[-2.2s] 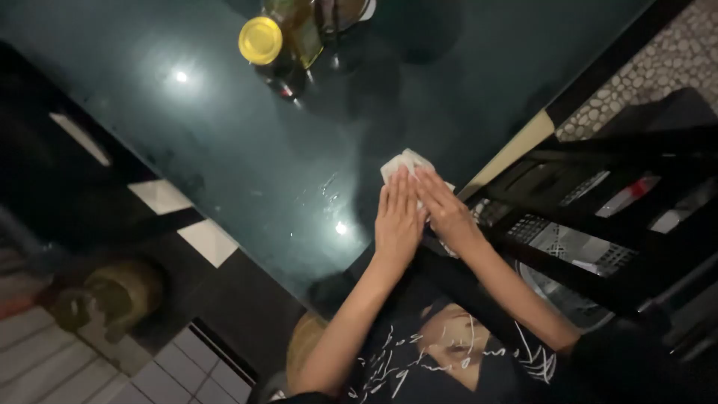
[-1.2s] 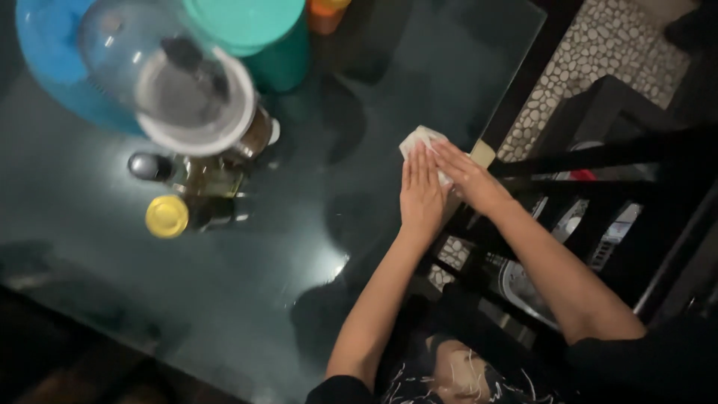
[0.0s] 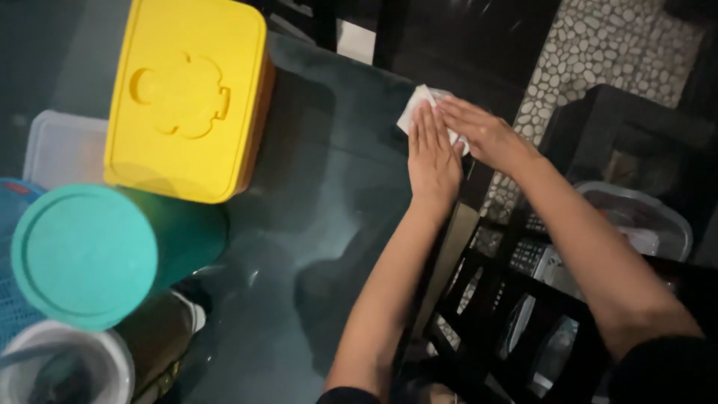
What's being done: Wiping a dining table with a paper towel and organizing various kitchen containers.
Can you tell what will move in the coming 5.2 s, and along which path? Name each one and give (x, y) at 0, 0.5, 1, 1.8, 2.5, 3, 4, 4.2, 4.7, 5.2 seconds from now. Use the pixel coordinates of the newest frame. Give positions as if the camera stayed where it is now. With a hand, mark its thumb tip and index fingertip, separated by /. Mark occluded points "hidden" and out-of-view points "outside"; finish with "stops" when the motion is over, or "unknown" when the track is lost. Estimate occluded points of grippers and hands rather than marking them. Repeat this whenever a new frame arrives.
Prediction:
white paper towel: (430, 114) (432, 105) (428, 118) (386, 247) (357, 310) (328, 388) outside outside outside outside
left hand: (461, 140)/(433, 106) (430, 144)/(437, 116) (423, 153)/(426, 133) (382, 288)/(384, 276) (351, 352)/(350, 330) outside outside outside outside outside
right hand: (464, 132)/(438, 110) (465, 127)/(436, 101) (455, 154)/(427, 127) (414, 278)/(384, 255) (384, 339)/(355, 321) outside outside outside outside outside

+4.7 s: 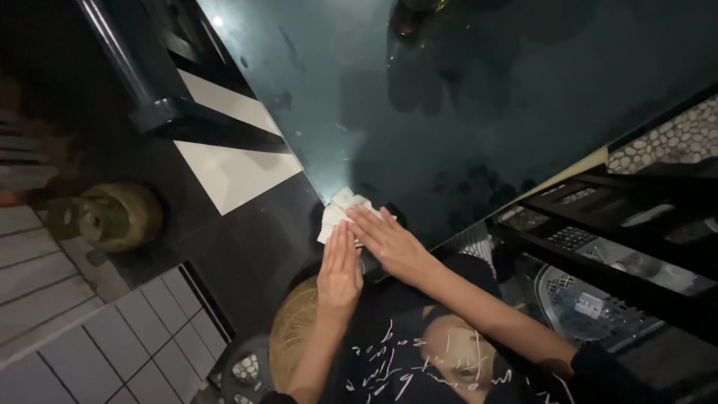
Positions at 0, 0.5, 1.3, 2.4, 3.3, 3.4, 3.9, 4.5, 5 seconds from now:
white paper towel: (348, 215) (376, 193) (485, 106) (624, 20) outside outside outside outside (552, 36)
left hand: (355, 252)/(348, 230) (394, 229)/(378, 199) (502, 152)/(492, 113) (619, 72)/(627, 30) outside outside (689, 11)/outside (604, 61)/(610, 8) (549, 102)/(543, 53)
right hand: (371, 246)/(349, 220) (404, 222)/(380, 193) (512, 141)/(495, 108) (637, 61)/(632, 25) outside outside (696, 3)/outside (614, 49)/(615, 4) (557, 86)/(547, 50)

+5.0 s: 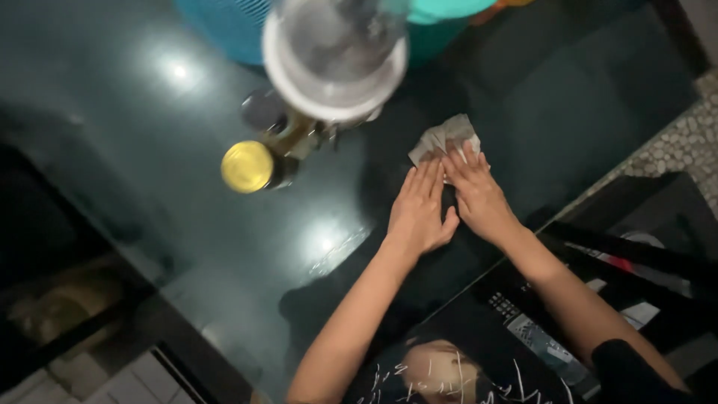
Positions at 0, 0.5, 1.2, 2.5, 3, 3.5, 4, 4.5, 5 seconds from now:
white paper towel: (447, 144) (391, 187) (302, 260) (234, 310) (233, 302) (247, 284) (274, 252) (325, 204) (374, 168)
left hand: (453, 211)/(439, 163) (407, 251)/(386, 206) (337, 318)/(302, 282) (283, 353)/(246, 328) (281, 345)/(241, 317) (294, 327)/(253, 298) (318, 301)/(280, 267) (359, 261)/(331, 219) (402, 226)/(380, 181)
right hand: (462, 188)/(445, 157) (417, 228)/(389, 200) (342, 286)/(305, 272) (278, 331)/(235, 324) (280, 323)/(241, 311) (291, 306)/(251, 293) (313, 278)/(277, 262) (358, 236)/(330, 214) (403, 202)/(379, 175)

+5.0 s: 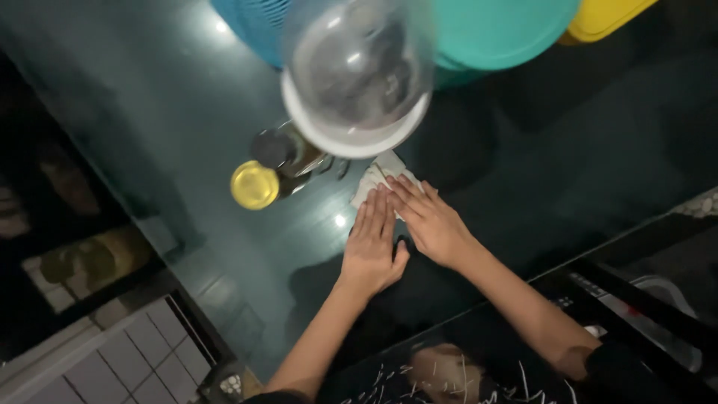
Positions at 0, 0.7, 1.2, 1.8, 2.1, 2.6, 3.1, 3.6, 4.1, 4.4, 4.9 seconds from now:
white paper towel: (385, 182) (449, 143) (502, 114) (593, 68) (652, 29) (676, 11) (659, 25) (594, 70) (515, 93) (493, 103) (473, 108)
left hand: (403, 244)/(388, 197) (457, 213)/(452, 160) (510, 181)/(509, 128) (589, 137)/(597, 82) (627, 111)/(637, 52) (646, 97)/(670, 23) (625, 111)/(644, 37) (566, 143)/(574, 81) (508, 169)/(501, 113) (485, 179)/(480, 124) (478, 188)/(462, 133)
right hand: (408, 221)/(389, 190) (469, 191)/(457, 159) (517, 157)/(506, 121) (592, 115)/(590, 88) (645, 77)/(647, 40) (660, 63)/(669, 21) (634, 83)/(633, 49) (572, 118)/(570, 113) (510, 148)/(505, 107) (490, 160)/(479, 119) (482, 161)/(464, 129)

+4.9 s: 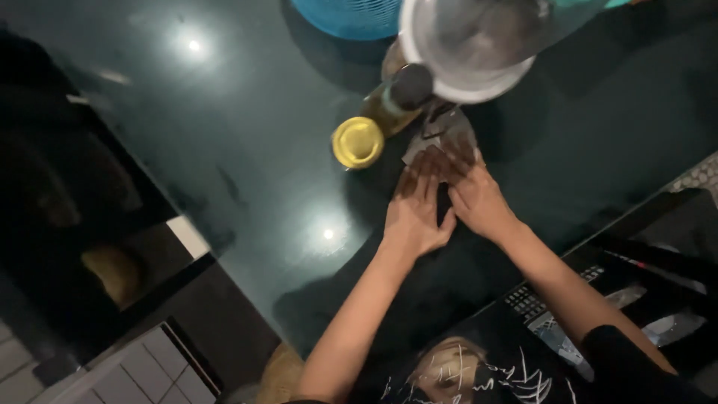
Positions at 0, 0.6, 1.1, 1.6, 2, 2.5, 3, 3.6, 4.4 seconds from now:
white paper towel: (441, 139) (393, 171) (333, 207) (295, 235) (278, 248) (262, 276) (274, 268) (287, 239) (309, 236)
left hand: (453, 211)/(433, 162) (418, 235)/(391, 186) (372, 267)/(336, 227) (344, 289)/(306, 254) (329, 301)/(284, 268) (311, 316)/(273, 290) (334, 299)/(288, 270) (346, 256)/(300, 230) (596, 169)/(566, 129)
right hand: (454, 186)/(435, 159) (417, 210)/(394, 182) (367, 242)/(337, 217) (338, 263)/(303, 244) (320, 274)/(283, 258) (303, 303)/(263, 288) (323, 283)/(288, 260) (340, 246)/(310, 219) (613, 87)/(619, 58)

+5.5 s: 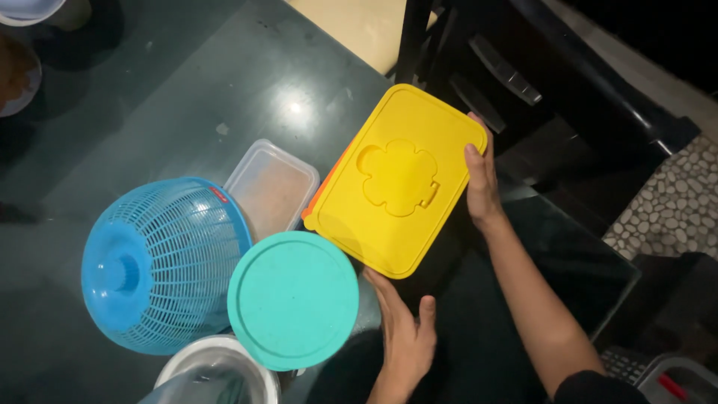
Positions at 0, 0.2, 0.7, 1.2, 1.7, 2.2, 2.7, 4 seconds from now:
stacked containers with yellow and orange lids: (395, 182) (398, 183) (464, 228) (541, 295) (558, 316) (588, 352) stops
round teal canister: (293, 301) (293, 301) (293, 301) (293, 301) (293, 301) (293, 301) (293, 301) (380, 373)
left hand: (431, 293)/(368, 270) (442, 302)/(370, 270) (498, 370)/(421, 310) outside/(483, 365) outside/(501, 386) outside/(380, 356) (387, 380)/(317, 337) outside/(360, 381)
right hand: (470, 147)/(474, 116) (473, 149)/(473, 119) (546, 201)/(542, 171) (625, 269)/(613, 240) (639, 291)/(645, 263) (542, 314)/(577, 259) (376, 306)/(375, 250) (444, 354)/(439, 307)

